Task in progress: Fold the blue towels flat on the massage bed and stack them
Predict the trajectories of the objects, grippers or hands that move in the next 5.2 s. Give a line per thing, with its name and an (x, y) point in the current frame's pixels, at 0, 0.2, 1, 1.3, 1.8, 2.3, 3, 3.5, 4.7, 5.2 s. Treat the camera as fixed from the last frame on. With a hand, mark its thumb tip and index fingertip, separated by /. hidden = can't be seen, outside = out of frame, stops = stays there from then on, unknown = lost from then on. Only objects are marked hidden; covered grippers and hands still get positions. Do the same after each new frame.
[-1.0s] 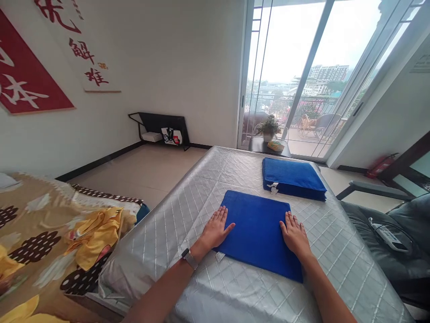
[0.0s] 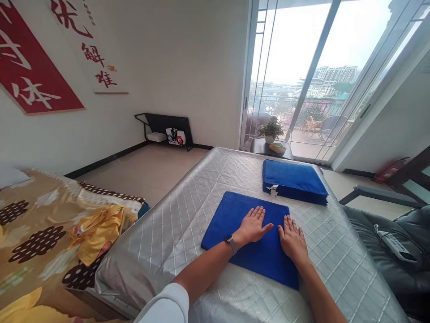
left hand: (271, 224)/(264, 210) (242, 209)/(235, 198) (235, 206)/(227, 196) (235, 207)/(227, 196) (261, 208)/(253, 198) (269, 212)/(262, 202) (240, 201)/(232, 192) unknown
right hand: (280, 228)/(285, 218) (281, 228)/(285, 217) (279, 216)/(284, 208) (279, 216)/(285, 208) (280, 216)/(284, 208) (281, 217)/(284, 209) (281, 217)/(285, 208) (281, 217)/(285, 209) (279, 220)/(283, 211) (279, 220)/(283, 211)

